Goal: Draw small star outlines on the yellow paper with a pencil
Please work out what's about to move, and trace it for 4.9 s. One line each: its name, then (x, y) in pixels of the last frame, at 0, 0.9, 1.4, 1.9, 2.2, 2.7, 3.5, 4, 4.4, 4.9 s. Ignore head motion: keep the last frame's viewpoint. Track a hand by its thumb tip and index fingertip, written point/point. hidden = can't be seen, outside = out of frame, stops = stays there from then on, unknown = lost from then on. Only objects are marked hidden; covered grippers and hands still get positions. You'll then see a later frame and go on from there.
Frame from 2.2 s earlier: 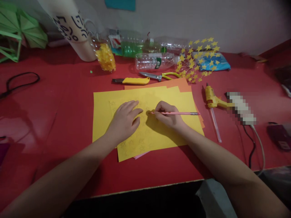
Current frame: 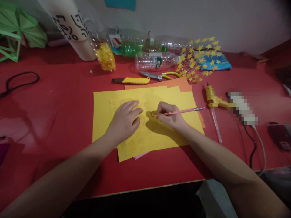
pink pencil: (180, 112) (174, 116) (174, 115) (178, 114) (179, 113) (178, 116) (176, 118) (183, 105) (177, 116) (177, 116)
left hand: (138, 116)/(143, 112) (139, 115)/(143, 111) (138, 115)/(142, 112) (138, 115)/(142, 111) (138, 116)/(142, 111) (138, 115)/(142, 111) (139, 116)/(142, 112) (143, 119)/(142, 109) (140, 117)/(143, 111) (136, 115)/(143, 117)
right hand: (157, 115)/(162, 116) (154, 117)/(158, 118) (154, 116)/(158, 117) (155, 114)/(160, 115) (157, 113)/(161, 115) (156, 116)/(161, 117) (156, 119)/(158, 120) (160, 104)/(162, 110) (156, 118)/(156, 118) (156, 118)/(159, 120)

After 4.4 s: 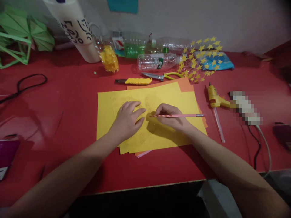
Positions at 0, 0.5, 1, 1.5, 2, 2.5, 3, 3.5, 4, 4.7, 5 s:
right hand: (158, 117)/(158, 117) (158, 117)/(161, 119) (159, 118)/(161, 120) (158, 116)/(161, 118) (157, 114)/(161, 116) (156, 113)/(162, 116) (156, 114)/(162, 116) (159, 115)/(165, 117) (160, 117)/(165, 117) (158, 117)/(162, 117) (157, 117)/(161, 118)

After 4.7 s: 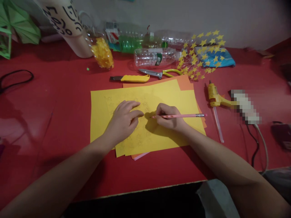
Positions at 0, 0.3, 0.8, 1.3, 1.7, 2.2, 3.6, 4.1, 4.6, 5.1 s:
pink pencil: (179, 116) (177, 116) (176, 118) (178, 117) (180, 116) (181, 118) (178, 112) (174, 111) (184, 111) (182, 122)
left hand: (135, 115)/(143, 116) (136, 115)/(142, 117) (136, 114)/(143, 117) (135, 115)/(142, 116) (136, 115)/(142, 116) (135, 115)/(143, 117) (139, 117)/(143, 116) (147, 125)/(147, 113) (147, 128)/(145, 110) (144, 128)/(145, 120)
right hand: (156, 117)/(160, 118) (155, 117)/(159, 119) (154, 118)/(158, 119) (155, 117)/(159, 118) (157, 116)/(161, 117) (157, 117)/(161, 118) (154, 109)/(158, 110) (156, 109)/(158, 109) (159, 108)/(162, 109) (159, 121)/(160, 119)

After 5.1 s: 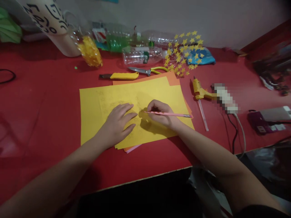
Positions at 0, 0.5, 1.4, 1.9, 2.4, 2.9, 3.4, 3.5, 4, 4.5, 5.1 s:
right hand: (148, 115)/(149, 113) (150, 117)/(152, 118) (148, 117)/(152, 119) (148, 115)/(153, 117) (148, 115)/(153, 116) (150, 116)/(155, 117) (151, 117)/(156, 118) (151, 117)/(156, 117) (151, 117)/(156, 118) (149, 118)/(154, 119) (146, 118)/(151, 120)

